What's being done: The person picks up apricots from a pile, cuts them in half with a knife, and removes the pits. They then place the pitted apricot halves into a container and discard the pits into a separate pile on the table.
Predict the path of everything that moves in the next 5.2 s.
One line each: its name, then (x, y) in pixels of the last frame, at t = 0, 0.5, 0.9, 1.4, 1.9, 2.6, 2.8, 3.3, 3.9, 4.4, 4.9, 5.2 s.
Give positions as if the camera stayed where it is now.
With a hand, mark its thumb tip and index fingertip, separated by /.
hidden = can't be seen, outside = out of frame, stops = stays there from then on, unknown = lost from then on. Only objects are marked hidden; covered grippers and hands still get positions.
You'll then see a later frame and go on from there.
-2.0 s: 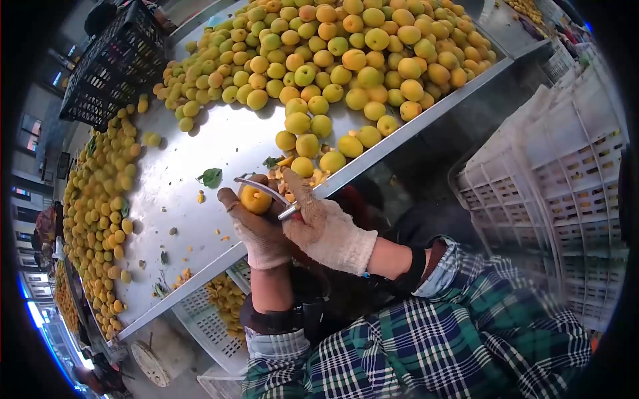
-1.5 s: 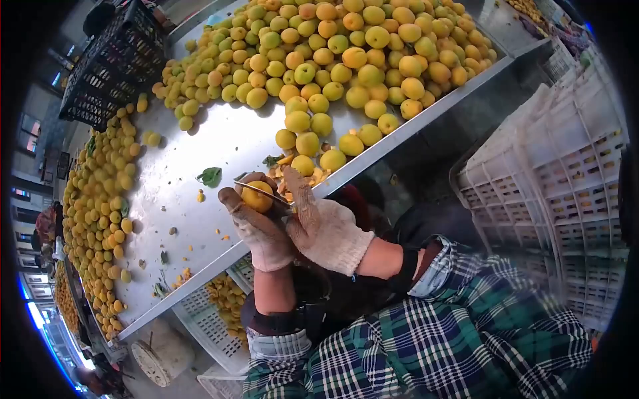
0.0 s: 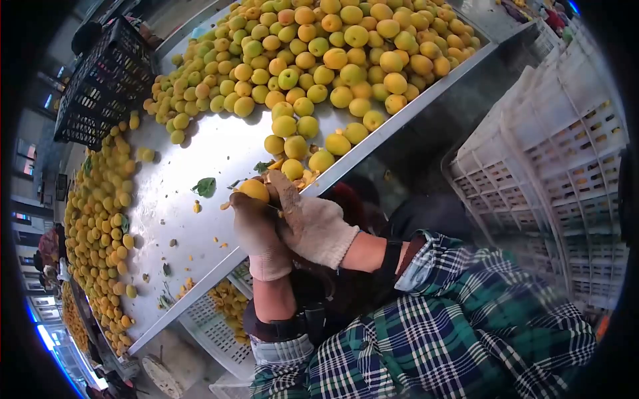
curved knife with red handle: (277, 208) (283, 211) (282, 207) (285, 212) (296, 195) (286, 226) (316, 170) (370, 127) (331, 160) (343, 150) (300, 189) (302, 175)
orange-yellow apricot: (252, 194) (262, 197) (282, 197) (286, 205) (280, 193) (268, 210) (262, 208) (319, 219) (324, 233) (328, 235) (278, 211) (279, 211)
brown apricot pit: hidden hidden hidden hidden hidden hidden (257, 203) (318, 216) hidden hidden hidden hidden
left hand: (232, 195)/(257, 181) (262, 195)/(262, 181) (304, 199)/(283, 182) (306, 211)/(284, 187) (282, 206)/(273, 185) (241, 191)/(259, 172) (230, 193)/(265, 181) (294, 187)/(322, 201) (311, 209)/(319, 188) (293, 191)/(329, 208) (249, 196)/(276, 188) (248, 196)/(274, 184)
right hand: (277, 218)/(278, 173) (282, 217)/(280, 180) (291, 201)/(296, 186) (288, 218)/(281, 206) (287, 205)/(284, 187) (282, 224)/(261, 194) (293, 187)/(280, 159) (350, 111)/(335, 125) (303, 165)/(300, 177) (338, 117)/(333, 140) (275, 198)/(291, 192) (284, 191)/(288, 193)

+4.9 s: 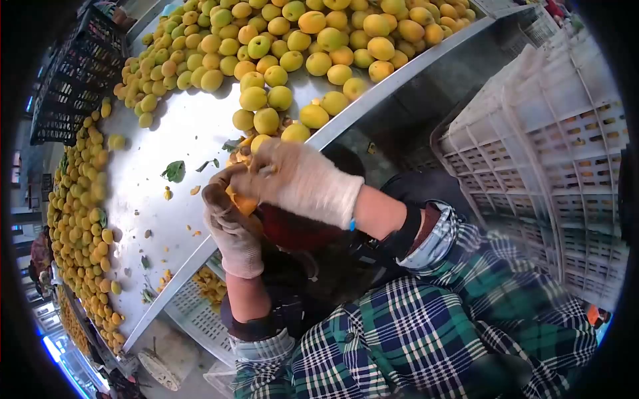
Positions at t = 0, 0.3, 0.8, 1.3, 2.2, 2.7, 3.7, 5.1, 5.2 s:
curved knife with red handle: (268, 172) (269, 155) (284, 153) (322, 99) (345, 85) (362, 77) (250, 144) (236, 207) (239, 203)
orange-yellow apricot: (243, 199) (243, 199) (210, 201) (185, 220) hidden hidden hidden hidden hidden
yellow-green apricot: (261, 145) (261, 145) (261, 145) (261, 145) (261, 145) (261, 145) (232, 166) (206, 205) (208, 201)
left hand: (204, 186)/(242, 170) (203, 186)/(240, 165) (171, 189)/(211, 175) (154, 209)/(178, 196) (166, 275)/(165, 266) (224, 168)/(219, 157) (208, 156)/(233, 137) (170, 191)/(207, 181) (169, 197)/(208, 179)
right hand: (237, 184)/(258, 174) (248, 175)/(254, 176) (266, 159)/(280, 149) (292, 94)/(288, 97) (339, 54)/(330, 52) (359, 51)/(354, 52) (257, 164)/(252, 118) (233, 223)/(226, 176) (233, 221)/(239, 160)

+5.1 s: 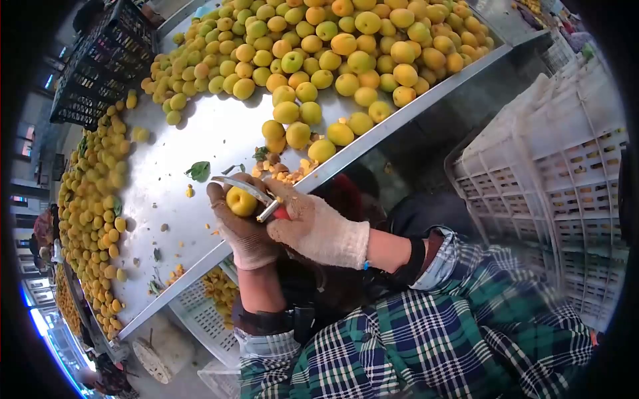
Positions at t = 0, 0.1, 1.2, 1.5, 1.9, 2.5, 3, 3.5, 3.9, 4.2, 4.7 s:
curved knife with red handle: (273, 204) (276, 201) (267, 209) (263, 202) (267, 204) (269, 193) (271, 198) (281, 206) (292, 206) (299, 203) (285, 201)
yellow-green apricot: (242, 200) (242, 198) (225, 193) (224, 190) (239, 189) (249, 183) (251, 186) (282, 192) (282, 195) (284, 196) (269, 190)
left hand: (207, 183)/(246, 178) (205, 188)/(246, 177) (204, 198)/(234, 174) (200, 193)/(220, 168) (212, 184)/(243, 169) (256, 184)/(250, 167) (240, 181)/(257, 174) (297, 195)/(284, 176) (295, 196)/(280, 177) (295, 196)/(278, 174) (250, 195)/(269, 169)
right hand: (269, 218)/(264, 176) (269, 216)/(278, 162) (260, 219)/(269, 175) (263, 215)/(269, 168) (265, 211)/(272, 167) (275, 208)/(275, 159) (284, 209)/(279, 161) (294, 199)/(294, 178) (299, 210)/(295, 198) (298, 212)/(292, 204) (289, 206)/(284, 191)

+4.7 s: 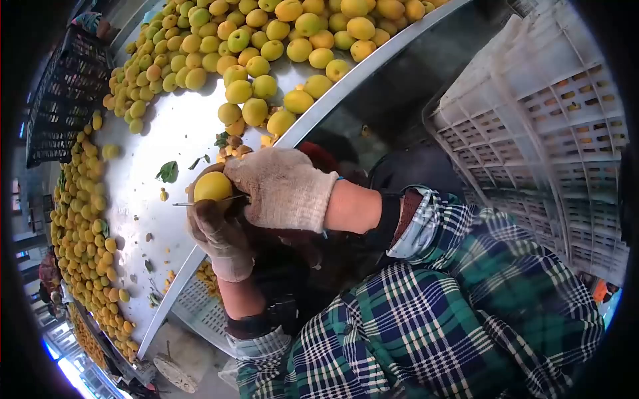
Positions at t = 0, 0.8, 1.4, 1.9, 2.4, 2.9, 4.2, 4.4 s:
curved knife with red handle: (240, 197) (241, 194) (254, 189) (249, 181) (254, 163) (255, 157) (315, 67) (312, 70)
yellow-green apricot: (213, 192) (227, 181) (233, 189) (217, 186) (244, 182) (214, 197) (279, 197) (288, 195)
left hand: (191, 203)/(217, 166) (235, 179)/(232, 166) (240, 187)/(231, 171) (232, 184)/(211, 166) (258, 202)/(234, 168) (212, 195)/(198, 170) (235, 161)/(281, 154) (251, 158)/(282, 150)
right hand: (244, 202)/(238, 185) (255, 179)/(252, 155) (251, 200)/(249, 187) (261, 187)/(254, 172) (241, 203)/(247, 175) (236, 183)/(231, 192) (274, 68)/(254, 64) (268, 85)/(257, 76)

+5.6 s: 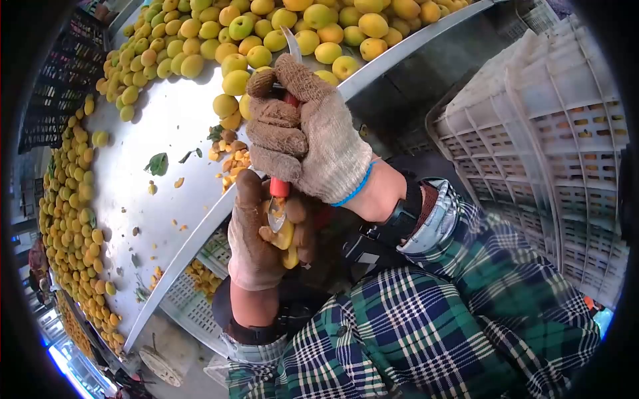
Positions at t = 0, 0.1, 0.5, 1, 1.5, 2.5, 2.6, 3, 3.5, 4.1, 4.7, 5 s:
curved knife with red handle: (290, 108) (291, 104) (226, 201) (222, 213) (251, 135) (327, 41) (325, 50) (253, 82) (231, 136) (207, 142) (209, 158) (207, 165)
yellow-green apricot: (281, 229) (267, 211) (212, 199) (211, 201) (159, 232) hidden hidden hidden hidden hidden hidden hidden
yellow apricot: (225, 106) (225, 106) (225, 106) (225, 106) (225, 106) (225, 106) (219, 107) (178, 122) (195, 143) (193, 170) (186, 164) (192, 173)
left hand: (235, 178)/(295, 211) (223, 167)/(281, 185) (165, 187)/(212, 165) (177, 179)/(222, 167) (122, 220)/(145, 208) (215, 126)/(197, 98) (225, 120)/(213, 91) (152, 124)/(182, 112) (162, 153)/(197, 118) (187, 183)/(201, 152) (172, 165)/(202, 139) (162, 168)/(198, 154)
right hand: (290, 58)/(276, 87) (290, 58)/(272, 87) (228, 214)/(202, 180) (223, 221)/(217, 203) (226, 158)/(224, 130) (312, 34)/(303, 39) (306, 49)/(304, 51) (247, 95)/(242, 83) (232, 158)/(227, 116) (209, 161)/(202, 123) (215, 178)/(206, 124) (221, 180)/(208, 124)

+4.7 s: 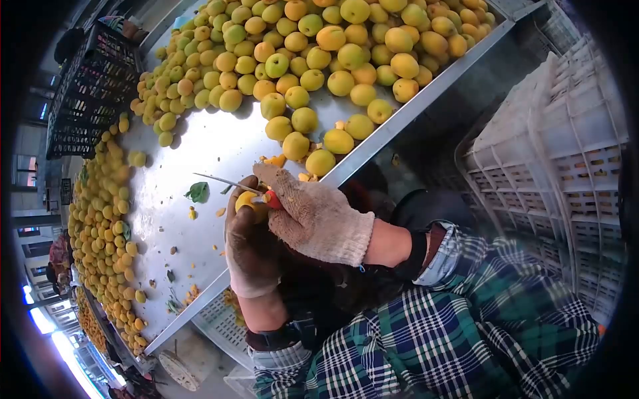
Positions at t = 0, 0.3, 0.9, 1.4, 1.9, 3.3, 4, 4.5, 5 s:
curved knife with red handle: (268, 198) (265, 203) (264, 213) (273, 215) (271, 213) (271, 224) (299, 219) (293, 210) (305, 196)
yellow apricot: (250, 204) (254, 210) (246, 224) (237, 210) (239, 211) (242, 215) (285, 220) (278, 209) (281, 203)
left hand: (237, 205)/(258, 179) (226, 206)/(253, 190) (207, 208)/(246, 198) (196, 212)/(236, 186) (209, 214)/(232, 183) (235, 210)/(247, 193) (302, 220)/(282, 195) (278, 213)/(281, 184) (268, 214)/(283, 188)
right hand: (274, 215)/(264, 167) (276, 215)/(265, 166) (270, 243)/(264, 230) (269, 229)/(281, 183) (267, 229)/(276, 191) (277, 232)/(275, 180) (290, 228)/(284, 214) (292, 212)/(278, 168) (282, 214)/(271, 190)

